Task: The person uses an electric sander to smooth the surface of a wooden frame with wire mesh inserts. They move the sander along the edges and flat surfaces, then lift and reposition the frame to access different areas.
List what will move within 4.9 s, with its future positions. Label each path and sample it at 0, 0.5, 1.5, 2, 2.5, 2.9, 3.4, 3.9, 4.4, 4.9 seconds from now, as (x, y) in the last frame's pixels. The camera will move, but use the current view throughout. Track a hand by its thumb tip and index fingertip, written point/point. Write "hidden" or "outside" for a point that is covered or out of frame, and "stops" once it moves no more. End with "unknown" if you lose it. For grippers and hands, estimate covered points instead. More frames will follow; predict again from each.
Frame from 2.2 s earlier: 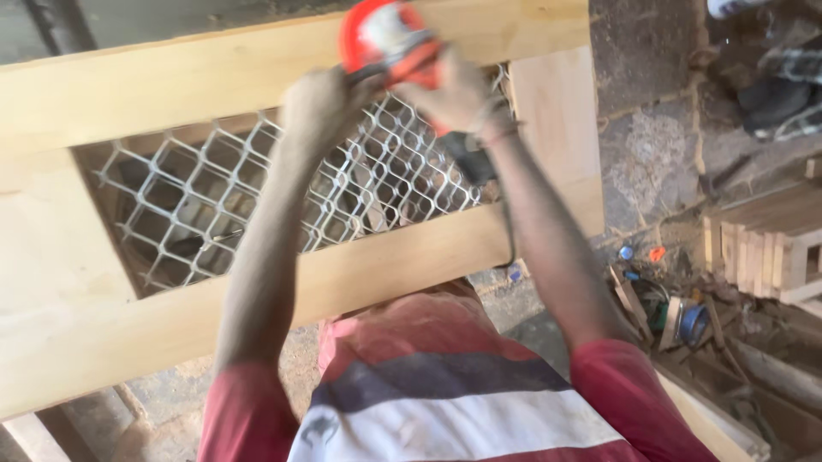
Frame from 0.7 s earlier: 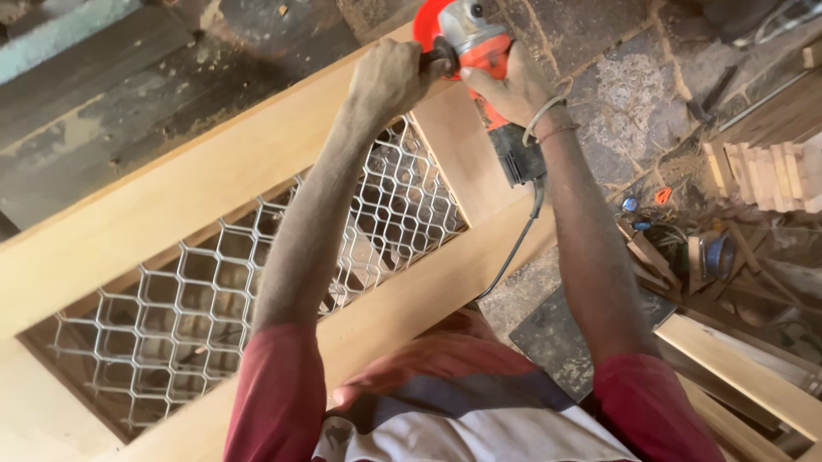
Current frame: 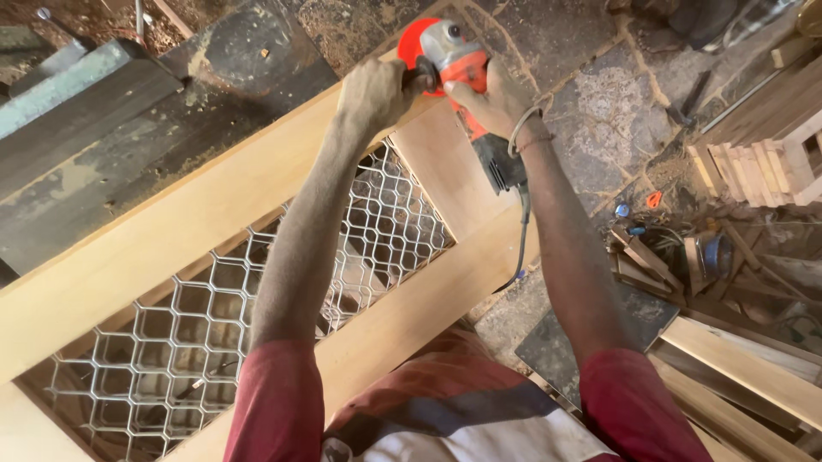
orange electric disc sander: (465, 82) (507, 140) (220, 222) (417, 129) (363, 170) (143, 302) outside outside (202, 237) (414, 112)
left hand: (429, 81)/(400, 92) (474, 132)/(442, 138) (192, 258)/(181, 276) (388, 138)/(363, 161) (324, 178)/(305, 190) (107, 332)/(104, 340) outside outside (157, 265)/(147, 277) (376, 121)/(347, 136)
right hand: (451, 91)/(477, 67) (494, 145)/(512, 133) (198, 257)/(237, 206) (401, 138)/(416, 117) (347, 175)/(370, 146) (117, 327)/(154, 278) outside outside/(12, 336) (182, 253)/(238, 212) (396, 118)/(422, 112)

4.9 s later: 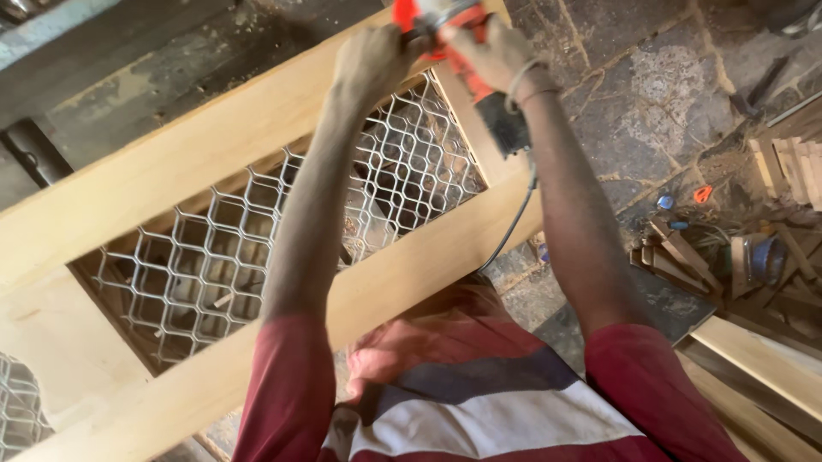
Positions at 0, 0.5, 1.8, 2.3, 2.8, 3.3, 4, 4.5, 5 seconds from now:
orange electric disc sander: (466, 38) (428, 86) (25, 303) (68, 285) outside outside outside outside outside
left hand: (427, 45)/(395, 62) (387, 92)/(362, 110) (1, 334)/(18, 323) (29, 295)/(37, 299) outside outside outside outside outside
right hand: (448, 41)/(474, 43) (414, 85)/(447, 72) outside/(22, 300) (25, 300)/(81, 272) outside outside outside/(21, 310) outside outside

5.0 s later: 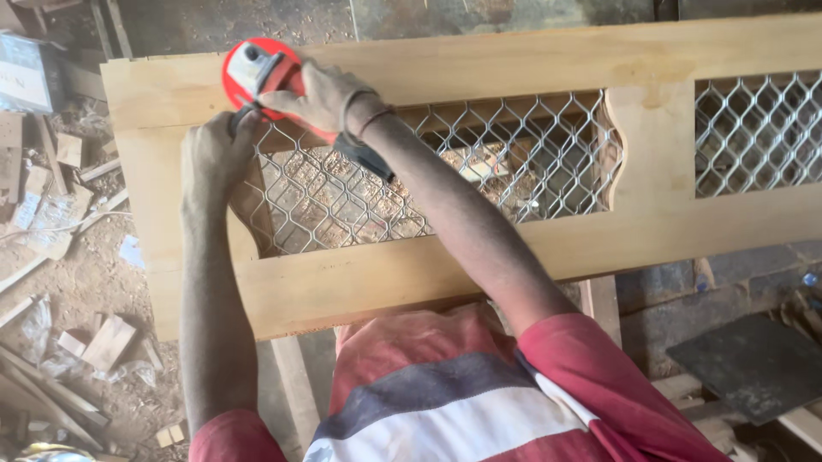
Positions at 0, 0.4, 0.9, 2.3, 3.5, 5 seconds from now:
orange electric disc sander: (293, 98) (433, 78) (577, 72) (167, 93) (268, 134) (220, 108)
left hand: (255, 113)/(243, 126) (398, 84)/(375, 97) (550, 66)/(519, 78) (127, 113)/(128, 136) (231, 153)/(227, 173) (179, 120)/(181, 134)
right hand: (266, 101)/(313, 85) (416, 78)/(444, 65) (570, 66)/(581, 72) (133, 99)/(176, 89) (242, 144)/(284, 126) (190, 112)/(218, 112)

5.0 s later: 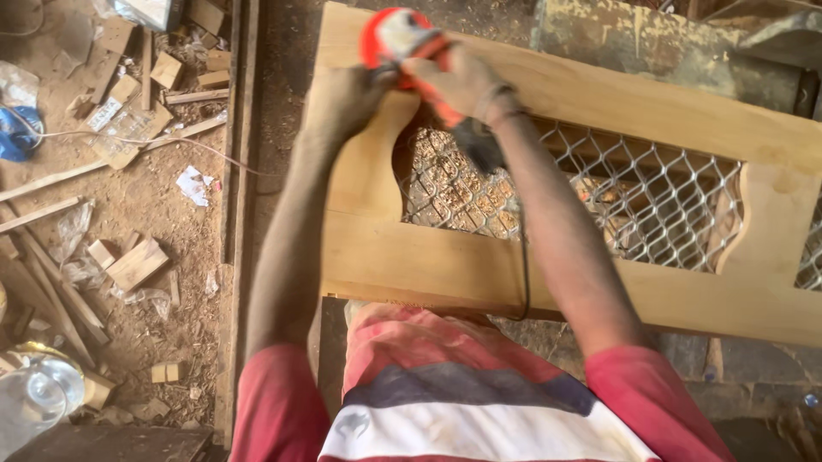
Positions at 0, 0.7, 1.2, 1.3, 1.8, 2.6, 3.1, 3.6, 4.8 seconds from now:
orange electric disc sander: (426, 74) (584, 132) (401, 84) (376, 84) (476, 117) (683, 172) (780, 227) (741, 332) (788, 326)
left hand: (392, 74)/(375, 87) (549, 111)/(519, 117) (362, 86)/(349, 92) (336, 94)/(323, 105) (439, 122)/(422, 123) (662, 162)/(632, 160) (757, 212)/(721, 200) (713, 307)/(683, 293) (767, 305)/(733, 290)
right hand: (409, 69)/(416, 77) (572, 110)/(582, 114) (383, 80)/(414, 81) (356, 83)/(393, 73) (460, 115)/(484, 96) (681, 169)/(690, 155) (789, 222)/(787, 223) (747, 330)/(732, 330) (798, 324)/(787, 321)

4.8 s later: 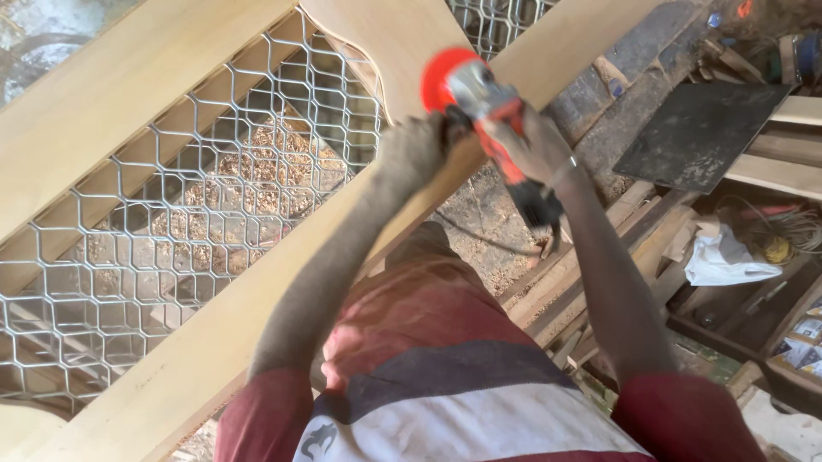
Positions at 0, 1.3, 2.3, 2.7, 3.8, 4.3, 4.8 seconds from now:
orange electric disc sander: (496, 126) (539, 149) (456, 108) (381, 241) (499, 170) (161, 424) outside
left hand: (461, 126)/(434, 132) (504, 145)/(479, 145) (417, 115)/(396, 122) (354, 268)/(344, 258) (463, 191)/(443, 189) (162, 461)/(169, 451) (0, 458)/(22, 447)
right hand: (491, 125)/(500, 114) (537, 147)/(542, 138) (447, 111)/(460, 87) (371, 259)/(377, 242) (491, 175)/(496, 140) outside/(151, 406) outside

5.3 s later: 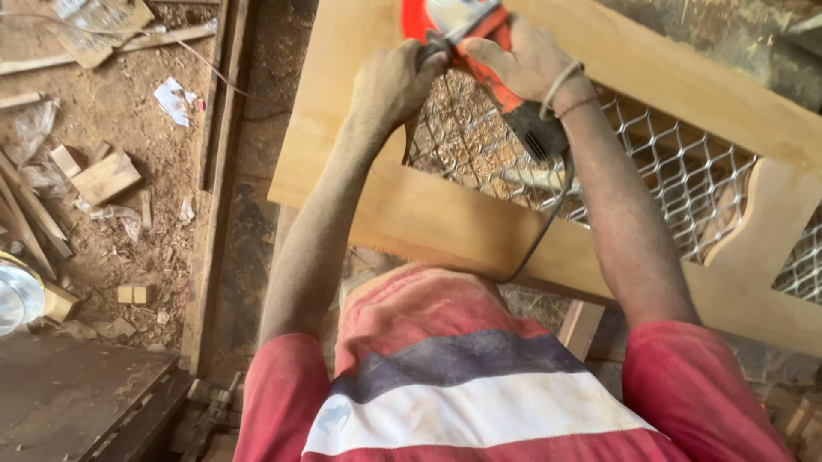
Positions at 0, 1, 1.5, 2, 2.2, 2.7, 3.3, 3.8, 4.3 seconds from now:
orange electric disc sander: (485, 49) (446, 44) (378, 150) (410, 39) (426, 14) (340, 167) (486, 43) (374, 66) (451, 233)
left hand: (442, 56)/(419, 63) (405, 57)/(385, 68) (345, 184)/(336, 186) (366, 52)/(364, 49) (367, 6)/(346, 19) (311, 207)/(306, 206) (442, 52)/(427, 59) (333, 85)/(318, 95) (416, 242)/(400, 237)
right hand: (467, 50)/(487, 40) (433, 54)/(450, 35) (372, 189)/(355, 146) (390, 50)/(407, 29) outside/(420, 1) (317, 198)/(349, 149) (469, 45)/(482, 42) (347, 72)/(370, 59) (429, 247)/(443, 216)

